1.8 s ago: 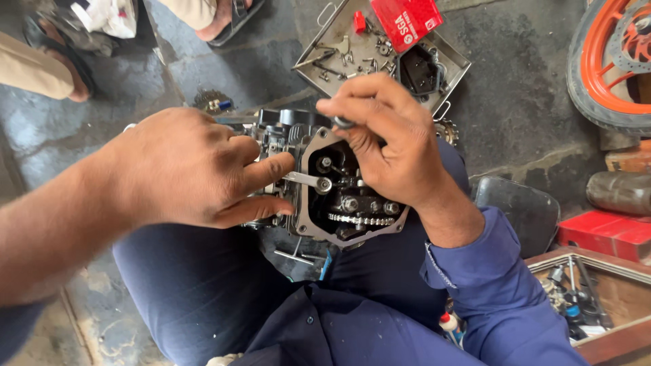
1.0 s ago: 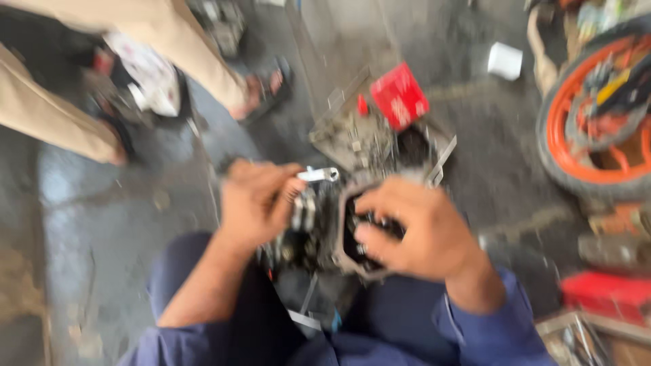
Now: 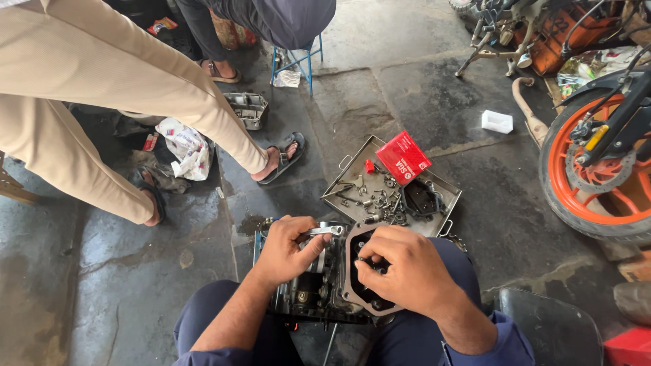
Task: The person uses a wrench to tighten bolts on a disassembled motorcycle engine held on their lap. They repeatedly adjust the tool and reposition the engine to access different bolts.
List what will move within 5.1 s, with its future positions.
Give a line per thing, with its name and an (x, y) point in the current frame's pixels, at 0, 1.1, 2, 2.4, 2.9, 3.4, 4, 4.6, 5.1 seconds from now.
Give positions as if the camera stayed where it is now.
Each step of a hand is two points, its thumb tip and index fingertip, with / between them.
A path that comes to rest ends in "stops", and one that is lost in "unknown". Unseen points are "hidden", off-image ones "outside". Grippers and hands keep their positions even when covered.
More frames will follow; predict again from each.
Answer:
silver ring wrench: (317, 231) (319, 232) (327, 227) (331, 229) (333, 228) (336, 228) (332, 224) (324, 223) (321, 218)
left hand: (330, 238)/(313, 242) (323, 237)/(316, 239) (326, 238)/(319, 237) (329, 240)/(327, 240) (331, 238)/(328, 238) (331, 239)/(334, 232) (328, 233)/(328, 230) (322, 232)/(317, 231) (323, 225)/(317, 230)
right hand: (361, 264)/(368, 259) (368, 270)/(375, 260) (378, 252)/(380, 242) (378, 252)/(381, 242) (382, 250)/(385, 241) (382, 270)/(380, 255) (374, 262)/(380, 254) (366, 262)/(371, 255) (366, 257)/(370, 246)

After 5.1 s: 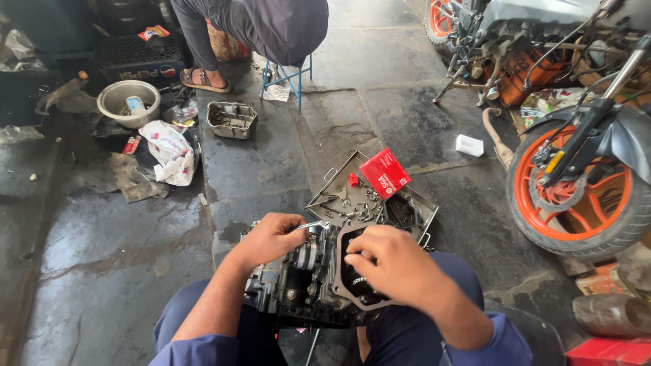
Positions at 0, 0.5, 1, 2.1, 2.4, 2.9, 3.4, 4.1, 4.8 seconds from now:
silver ring wrench: (306, 226) (301, 226) (248, 320) (261, 358) (255, 351) (248, 349) (251, 346) (247, 334) (242, 345)
left hand: (308, 232)/(301, 238) (304, 233)/(301, 236) (328, 303)/(347, 255) (338, 296)/(340, 268) (345, 281)/(336, 272) (341, 289)/(330, 276) (334, 283)/(331, 265) (324, 281)/(328, 256) (318, 293)/(325, 252)
right hand: (349, 262)/(353, 252) (351, 266)/(353, 258) (356, 242)/(355, 240) (356, 237)/(355, 236) (355, 238)/(354, 239) (361, 238)/(361, 242) (359, 236)/(358, 241) (356, 240)/(355, 246) (360, 236)/(356, 242)

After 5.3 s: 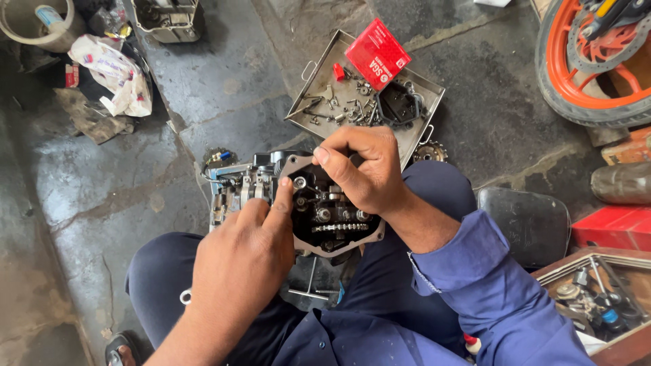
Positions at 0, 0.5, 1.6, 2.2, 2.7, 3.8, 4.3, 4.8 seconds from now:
silver ring wrench: (187, 297) (209, 300) (280, 250) (226, 205) (207, 207) (277, 224) (251, 221) (244, 214)
small tappet adjusting tool: hidden hidden hidden hidden hidden hidden (419, 192) (396, 213)
motorcycle engine with open cylinder head: (297, 203) (297, 203) (310, 212) (310, 207) (294, 211) (326, 214) (310, 213) (309, 209)
left hand: (285, 225)/(286, 181) (291, 206)/(288, 175) (269, 267)/(271, 221) (245, 218)/(241, 197) (238, 227)/(230, 201) (308, 224)/(291, 188) (277, 229)/(262, 205) (275, 227)/(266, 197)
right hand: (323, 151)/(324, 160) (319, 146)/(318, 155) (386, 163)/(370, 168) (381, 155)/(381, 177) (359, 152)/(367, 178) (392, 171)/(381, 166) (417, 201)/(414, 184) (401, 219)/(397, 204)

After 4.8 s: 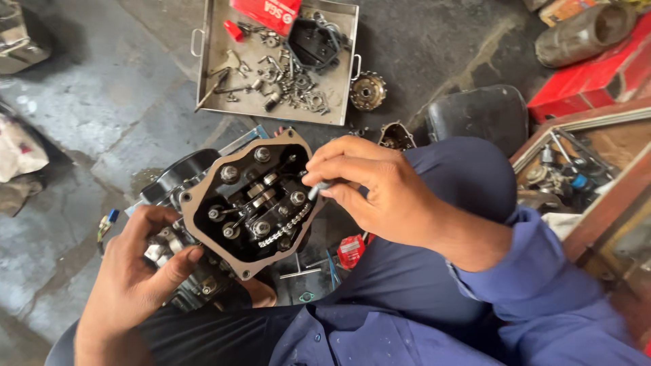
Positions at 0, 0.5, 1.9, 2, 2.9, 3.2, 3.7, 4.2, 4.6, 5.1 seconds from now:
silver ring wrench: (157, 253) (164, 253) (156, 259) (154, 259) (153, 260) (98, 275) (150, 253) (155, 246) stops
small tappet adjusting tool: (318, 188) (324, 165) (316, 168) (313, 167) (314, 171) (315, 169) (314, 169) (322, 167) (313, 168) (321, 167)
left hand: (200, 251)/(178, 221) (205, 253)/(183, 222) (200, 253)/(182, 225) (200, 252)/(181, 224) (195, 253)/(178, 223) (146, 245)/(128, 226) (178, 234)/(177, 221) (182, 231)/(184, 219) stops
right hand: (328, 191)/(314, 179) (337, 165)/(322, 154) (319, 157)/(332, 160) (317, 155)/(322, 143) (316, 177)/(309, 155) (306, 188)/(330, 163) (293, 151)/(320, 144) (333, 173)/(330, 154) (310, 160)/(318, 135) (328, 172)/(326, 157)

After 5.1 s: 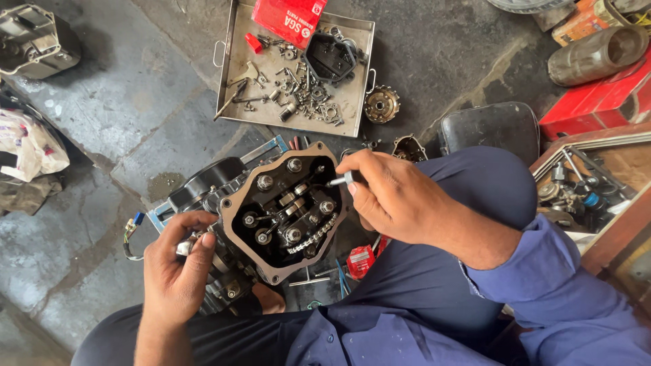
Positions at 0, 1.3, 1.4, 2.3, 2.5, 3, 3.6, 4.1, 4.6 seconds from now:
silver ring wrench: (185, 247) (187, 245) (186, 245) (188, 244) (187, 243) (189, 241) (206, 213) (203, 209) (206, 203)
small tappet adjusting tool: (344, 179) (343, 164) (345, 171) (342, 154) (334, 158) (333, 145) (333, 147) (325, 148) (330, 145)
motorcycle engine with open cylinder head: (262, 219) (263, 217) (264, 217) (266, 218) (265, 218) (265, 216) (272, 197) (270, 190) (269, 187)
left hand: (211, 235)/(211, 222) (212, 234)/(214, 220) (213, 234)/(213, 220) (212, 234)/(214, 220) (214, 233)/(213, 219) (214, 231)/(214, 216) (225, 204)/(227, 196) (224, 198)/(224, 190) (224, 196)/(225, 186)
right hand: (351, 183)/(349, 170) (328, 185)/(341, 160) (326, 189)/(342, 166) (354, 161)/(334, 142) (350, 163)/(326, 143) (324, 156)/(340, 144) (349, 150)/(336, 137) (319, 133)/(324, 126) (339, 149)/(326, 119)

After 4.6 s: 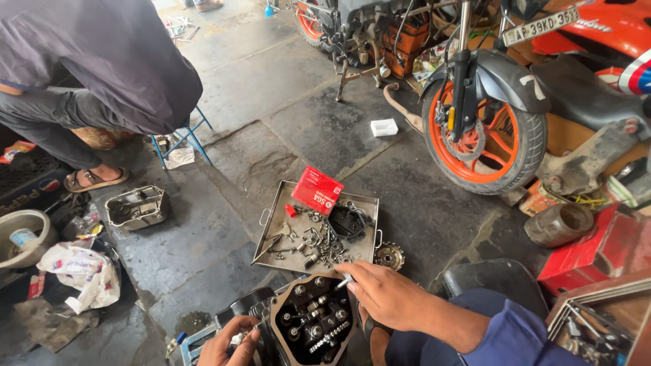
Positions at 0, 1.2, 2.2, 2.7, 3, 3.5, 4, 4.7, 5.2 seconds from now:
silver ring wrench: (237, 339) (275, 329) (268, 335) stops
small tappet adjusting tool: (345, 282) (342, 288) (344, 284) (340, 291) (337, 294) (338, 293) (336, 295) (344, 286) (345, 288)
left hand: (255, 332)/(255, 324) (297, 303)/(280, 298) (283, 307)/(283, 290) (281, 306)/(281, 292) (281, 305)/(281, 291) (280, 306)/(281, 292) stops
right hand: (351, 284)/(342, 263) (346, 284)/(347, 275) (345, 292)/(347, 275) (344, 282)/(346, 264) (339, 286)/(343, 272) (339, 283)/(343, 275) (339, 292)/(350, 281) (351, 288)/(345, 273) (345, 294)/(342, 276)

